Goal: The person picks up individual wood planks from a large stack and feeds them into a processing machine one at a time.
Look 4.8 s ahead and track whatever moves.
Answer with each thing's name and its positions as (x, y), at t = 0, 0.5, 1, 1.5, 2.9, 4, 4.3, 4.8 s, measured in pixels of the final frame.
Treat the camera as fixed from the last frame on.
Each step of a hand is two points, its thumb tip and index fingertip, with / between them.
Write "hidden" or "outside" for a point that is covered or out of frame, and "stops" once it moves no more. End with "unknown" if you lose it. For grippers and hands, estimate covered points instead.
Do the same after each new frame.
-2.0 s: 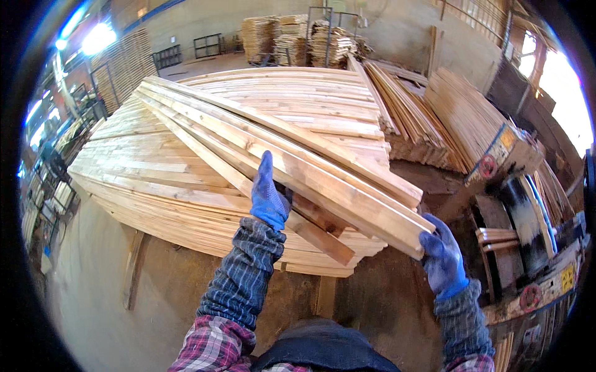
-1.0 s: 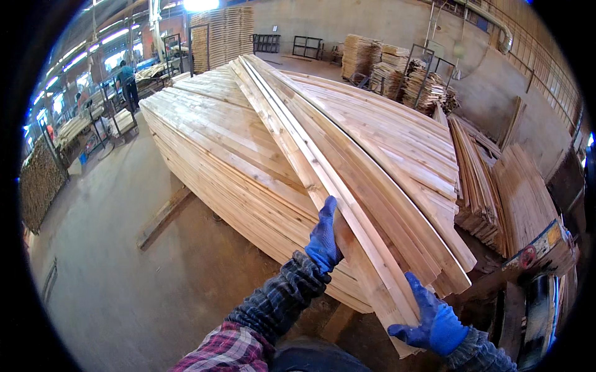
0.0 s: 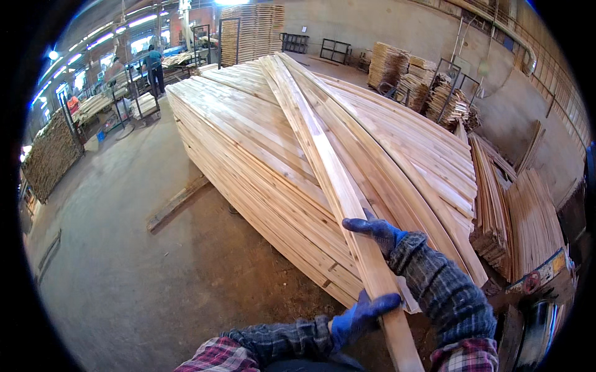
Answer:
bundle of narrow wood planks: (343, 200) (332, 220) (350, 233) (393, 224) (491, 344) (460, 331) (458, 334) (463, 340)
left hand: (394, 294)/(398, 283) (385, 360)/(391, 356) (361, 360)/(367, 354) (298, 191)/(323, 183) (396, 351)/(410, 326) (367, 327)/(385, 298) (340, 319)/(355, 291) (379, 303)/(375, 290)
right hand: (349, 226)/(349, 209) (349, 304)/(368, 263) (335, 285)/(352, 245) outside (436, 351)/(441, 334) (435, 345)/(439, 329) (445, 353)/(453, 331) (423, 351)/(429, 328)

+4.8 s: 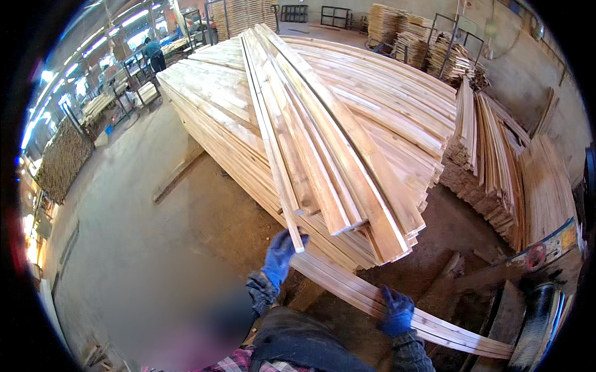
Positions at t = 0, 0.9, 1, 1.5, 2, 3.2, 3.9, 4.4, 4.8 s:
bundle of narrow wood planks: (396, 314) (247, 242) (247, 242) (247, 242) (247, 242) hidden hidden hidden hidden
bundle of narrow wood planks: (289, 153) (261, 129) (254, 124) (233, 128) (221, 127) (226, 143) (260, 184) (348, 310) (428, 333)
left hand: (300, 244)/(304, 231) (299, 177)/(315, 183) (293, 181)/(308, 184) (264, 196)/(277, 199) (250, 198)/(261, 201) (238, 240)/(248, 235) (239, 139)/(262, 126) (212, 201)/(234, 176) (300, 301)/(320, 272)
right hand: (377, 320)/(384, 291) (322, 223)/(329, 215) (321, 221)/(324, 213) (320, 223)/(320, 221) (267, 229)/(280, 220) (241, 202)/(260, 167) outside/(338, 366) outside/(421, 349) (443, 348)/(459, 327)

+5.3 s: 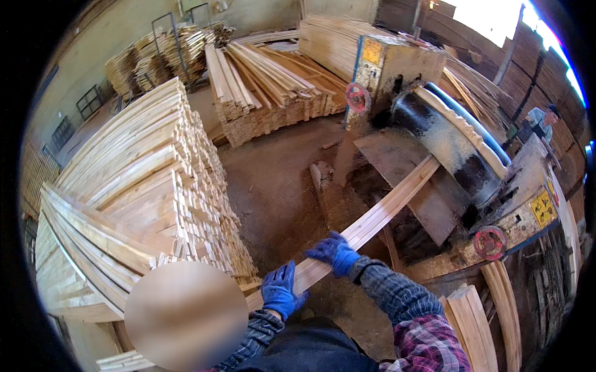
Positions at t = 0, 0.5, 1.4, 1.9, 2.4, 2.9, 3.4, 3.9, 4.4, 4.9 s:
bundle of narrow wood planks: (312, 270) (219, 297) (198, 330) (184, 345) hidden hidden hidden hidden hidden hidden
bundle of narrow wood planks: hidden (102, 282) (102, 282) (102, 282) (78, 285) (82, 297) (79, 300) (80, 295) stops
left hand: (303, 295)/(288, 264) (217, 322)/(201, 296) (220, 331)/(205, 302) (167, 326)/(169, 315) (117, 297)/(123, 291) (113, 310)/(119, 304) (109, 315)/(115, 307) (116, 310)/(124, 302) (119, 309)/(125, 302) (113, 316)/(127, 300)
right hand: (333, 270)/(306, 253) (353, 227)/(338, 216) (309, 275)/(286, 261) (258, 317)/(236, 296) (164, 300)/(165, 293) (153, 320)/(153, 312) (139, 328)/(135, 312) (132, 325)/(116, 308) (153, 325)/(136, 303) (102, 296)/(104, 279)

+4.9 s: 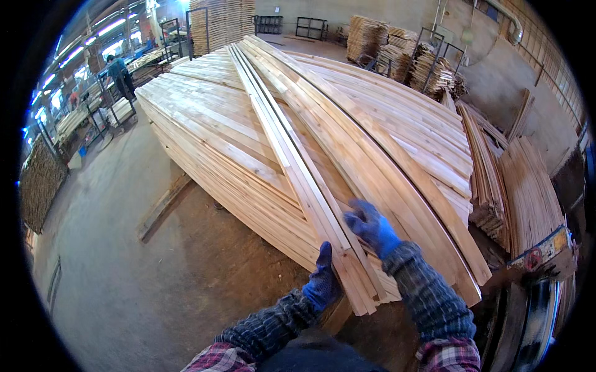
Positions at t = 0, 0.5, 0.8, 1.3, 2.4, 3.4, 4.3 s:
bundle of narrow wood planks: (305, 181) (310, 179) (331, 198) (374, 243) (467, 343) (432, 328) (436, 324)
pile of wide wood planks: (382, 153) (382, 153) (382, 153) (382, 153) (382, 153) (382, 153) (397, 189)
left hand: (331, 245)/(356, 245) (317, 263)/(303, 242) (297, 199)/(314, 169) (299, 176)/(323, 164) (426, 351)/(437, 327) (401, 336)/(417, 307) (383, 329)/(401, 299)
right hand: (345, 220)/(352, 205) (310, 234)/(322, 192) (376, 340)/(389, 302) outside (464, 343)/(474, 326) (452, 338)/(455, 323) (437, 306)/(469, 284)

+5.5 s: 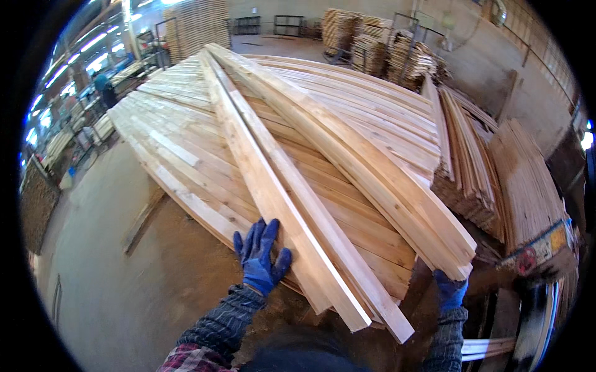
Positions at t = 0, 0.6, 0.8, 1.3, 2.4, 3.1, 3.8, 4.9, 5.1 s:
bundle of narrow wood planks: (275, 200) (281, 212) (283, 211) (277, 204) (261, 185) (260, 177) (240, 195) (242, 218) (241, 222)
left hand: (288, 250)/(273, 223) (288, 248)/(271, 220) (291, 249)/(273, 221) (298, 246)/(279, 215) (271, 191)/(289, 190) (264, 186)/(298, 186) (335, 329)/(355, 312) (347, 371)/(351, 360) (339, 371)/(344, 360)
right hand: (434, 273)/(457, 258) (370, 333)/(409, 309) (381, 316)/(400, 295) (383, 295)/(395, 262) (344, 286)/(354, 252) (336, 312)/(360, 264) (249, 238)/(265, 190) (255, 298)/(262, 246) (257, 297)/(265, 246)

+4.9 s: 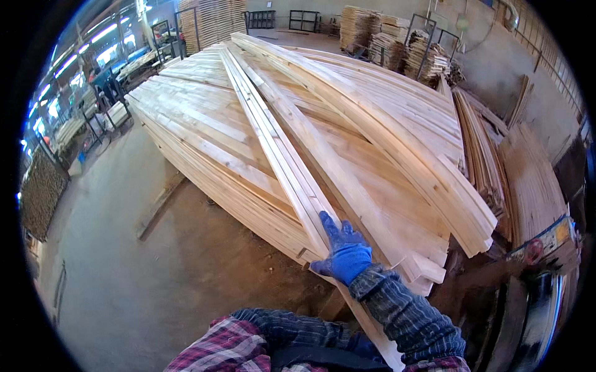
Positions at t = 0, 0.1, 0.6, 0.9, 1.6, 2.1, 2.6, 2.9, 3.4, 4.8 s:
bundle of narrow wood planks: (303, 191) (309, 192) (311, 184) (319, 204) (418, 322) (429, 332) (418, 330) (397, 317) (396, 311) hidden
pair of long wood planks: (331, 172) (331, 172) (331, 172) (331, 172) (331, 172) (331, 172) (331, 172) (331, 172) (331, 172) (324, 151)
left hand: (388, 345)/(388, 336) (382, 345)/(384, 335) (269, 166)/(297, 149) (268, 158)/(297, 144) (241, 207)/(267, 171) (355, 332)/(377, 305) (378, 335)/(399, 307) (320, 308)/(335, 279) (350, 310)/(368, 280) (343, 160)/(346, 161)
right hand: (318, 266)/(328, 215) (321, 265)/(331, 215) (402, 361)/(411, 329) outside/(427, 357) (458, 351)/(464, 333) (447, 343)/(457, 320) (444, 340)/(449, 322) (465, 334)/(470, 320) (428, 330)/(428, 310) (404, 252)/(408, 223)

